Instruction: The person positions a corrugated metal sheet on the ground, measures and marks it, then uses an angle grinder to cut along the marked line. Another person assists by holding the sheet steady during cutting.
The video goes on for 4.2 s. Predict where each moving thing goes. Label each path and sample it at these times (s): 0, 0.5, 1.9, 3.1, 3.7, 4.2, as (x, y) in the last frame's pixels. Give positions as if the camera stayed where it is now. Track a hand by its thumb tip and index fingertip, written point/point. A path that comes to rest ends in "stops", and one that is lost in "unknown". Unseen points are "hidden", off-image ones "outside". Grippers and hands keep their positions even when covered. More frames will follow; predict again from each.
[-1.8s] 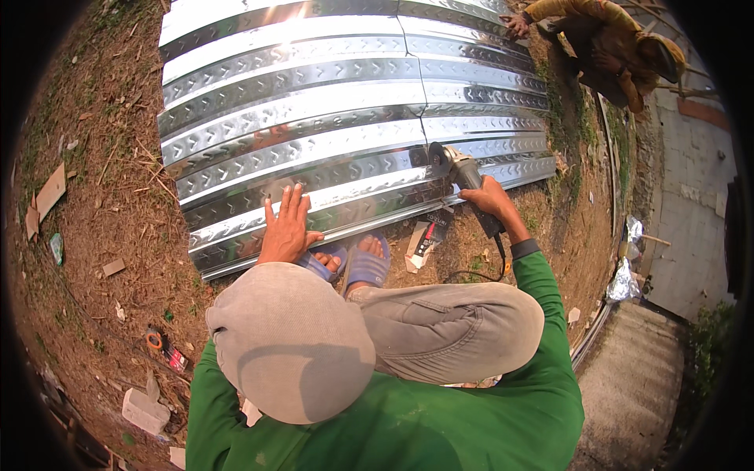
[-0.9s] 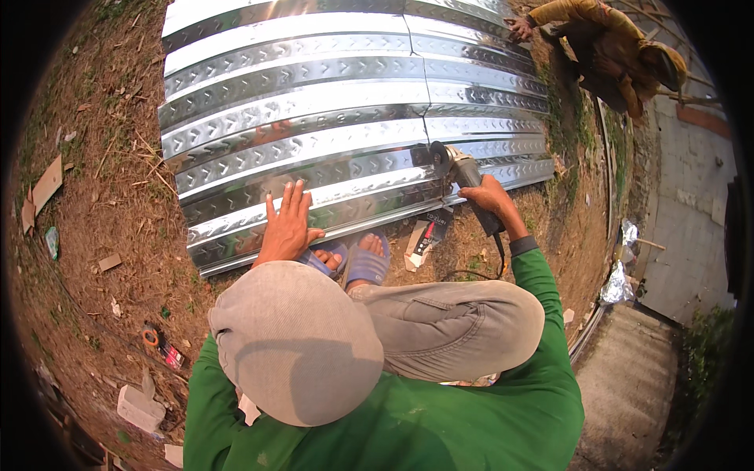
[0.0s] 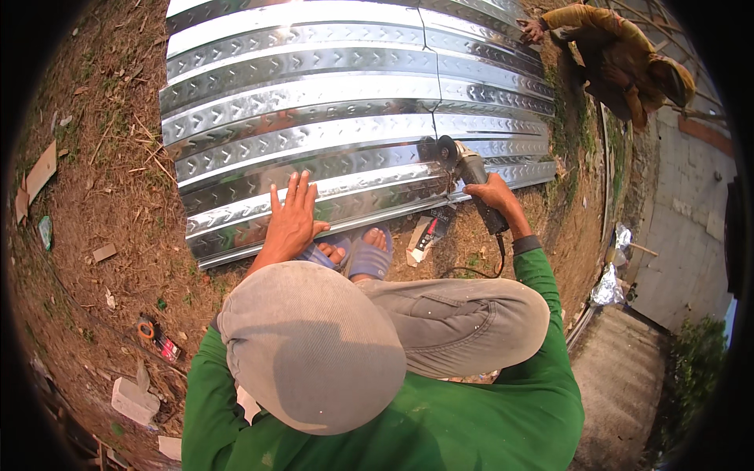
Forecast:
corded angle grinder: (475, 175) (476, 175) (475, 175) (460, 128) (468, 130) (460, 135)
right hand: (466, 191)/(475, 190) (467, 190)/(475, 188) (467, 190)/(477, 187) (448, 142)/(458, 139) (455, 136)/(458, 137) (448, 144)/(456, 144)

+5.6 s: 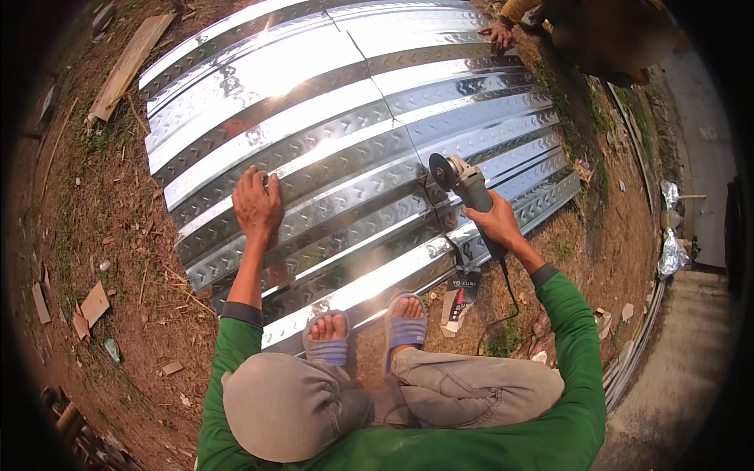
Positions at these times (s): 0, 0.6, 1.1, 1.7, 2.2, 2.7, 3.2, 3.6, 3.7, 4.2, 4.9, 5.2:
corded angle grinder: (472, 194) (468, 191) (467, 184) (457, 163) (452, 146) (448, 139) (464, 174) (469, 185) (469, 186) (470, 192) (465, 177) (464, 173)
right hand: (465, 211)/(479, 198) (460, 209)/(474, 196) (458, 205)/(476, 188) (449, 181)/(468, 168) (444, 164)/(462, 153) (442, 157)/(458, 148) (459, 193)/(475, 178) (463, 207)/(479, 192) (462, 205)/(478, 191) (464, 211)/(480, 196) (459, 197)/(476, 185) (458, 193)/(474, 182)

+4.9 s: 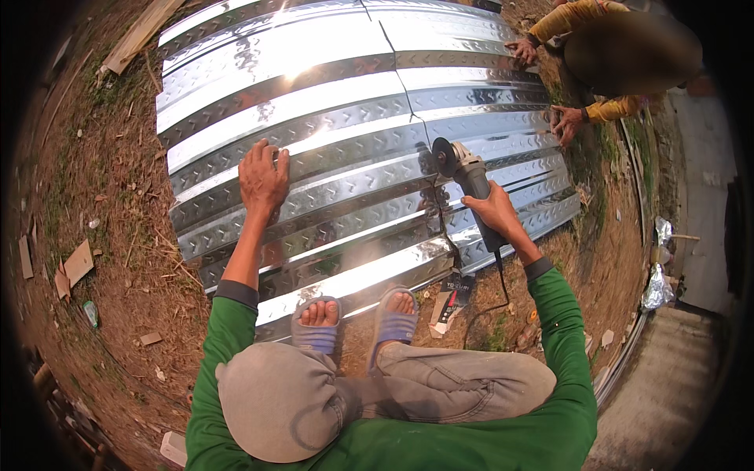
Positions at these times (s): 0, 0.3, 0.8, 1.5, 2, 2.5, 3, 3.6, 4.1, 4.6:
corded angle grinder: (474, 181) (473, 177) (472, 173) (470, 160) (470, 159) (465, 141) (459, 122) (455, 117) stops
right hand: (465, 200)/(483, 191) (464, 196)/(480, 188) (464, 191)/(478, 184) (460, 179)/(475, 174) (460, 177)/(474, 173) (456, 159)/(471, 156) (451, 140)/(465, 140) (448, 135)/(462, 136) stops

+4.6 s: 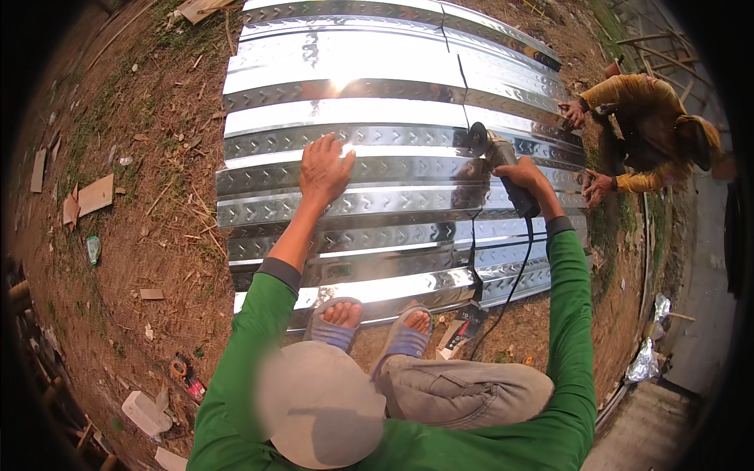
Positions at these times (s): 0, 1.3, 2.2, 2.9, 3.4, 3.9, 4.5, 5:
corded angle grinder: (504, 159) (501, 147) (495, 132) (495, 131) (507, 114) (497, 149) (502, 146) (507, 151)
left hand: (353, 153)/(341, 145) (351, 157)/(339, 151) (349, 156)/(337, 147) (349, 156)/(337, 148) (348, 154)/(338, 147) (346, 153)/(336, 147) (348, 152)/(337, 148) (342, 36)/(323, 32)
right hand: (495, 172)/(508, 177) (493, 161)/(505, 166) (484, 141)/(500, 146) (483, 138)/(498, 145) (495, 120)/(508, 124) (488, 159)/(502, 165) (492, 154)/(494, 158) (498, 156)/(498, 158)

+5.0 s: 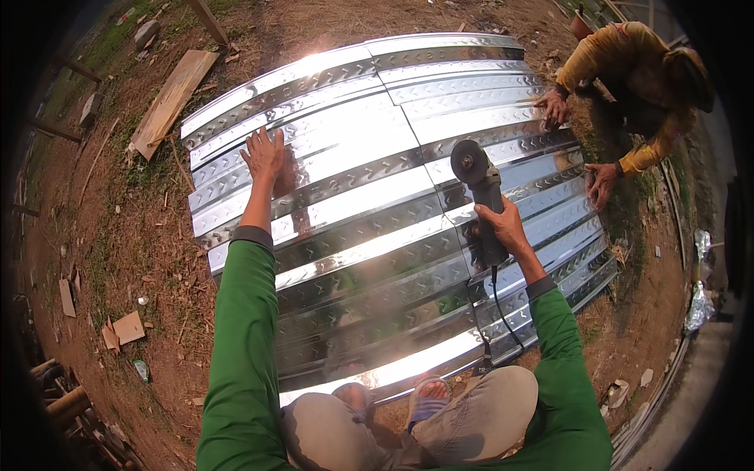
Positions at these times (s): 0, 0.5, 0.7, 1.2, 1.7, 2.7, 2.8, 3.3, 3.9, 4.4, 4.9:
corded angle grinder: (487, 195) (492, 197) (493, 198) (467, 158) (445, 128) (456, 151) (459, 152) (466, 170) (470, 182) (471, 192) (469, 196)
left hand: (279, 131)/(263, 130) (291, 147)/(278, 143) stops
right hand: (477, 208)/(480, 205) (484, 210)/(485, 210) (483, 212)/(485, 211) (456, 173)/(471, 171) (433, 138)/(454, 139) (445, 162)/(470, 155) (447, 167)/(471, 160) (454, 185)/(477, 180) (457, 198)/(480, 188) (459, 207)/(481, 196) (456, 209)/(476, 200)

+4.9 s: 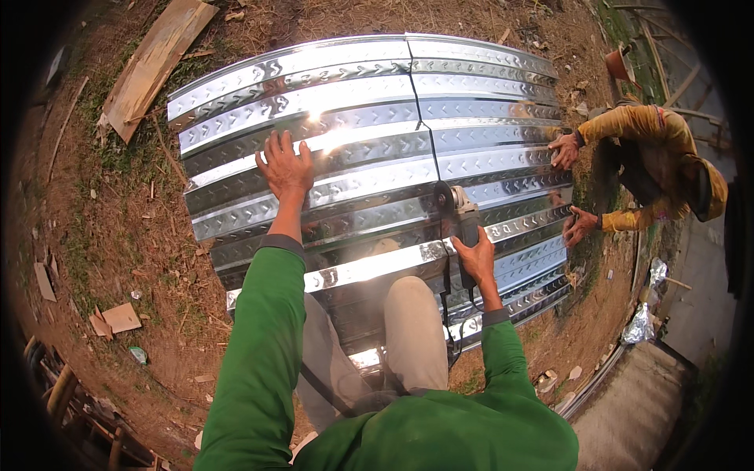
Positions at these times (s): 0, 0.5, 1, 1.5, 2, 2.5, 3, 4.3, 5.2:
corded angle grinder: (467, 225) (467, 137) (459, 137) (457, 132) (455, 128) (456, 119) (450, 100) (447, 68) (445, 57)
right hand: (454, 236)/(471, 227) (454, 147)/(470, 146) (449, 151)/(467, 149) (448, 146)/(468, 144) (446, 143)/(468, 139) (447, 131)/(463, 137) (440, 113)/(456, 118) (437, 80)/(452, 86) (434, 67)/(449, 74)

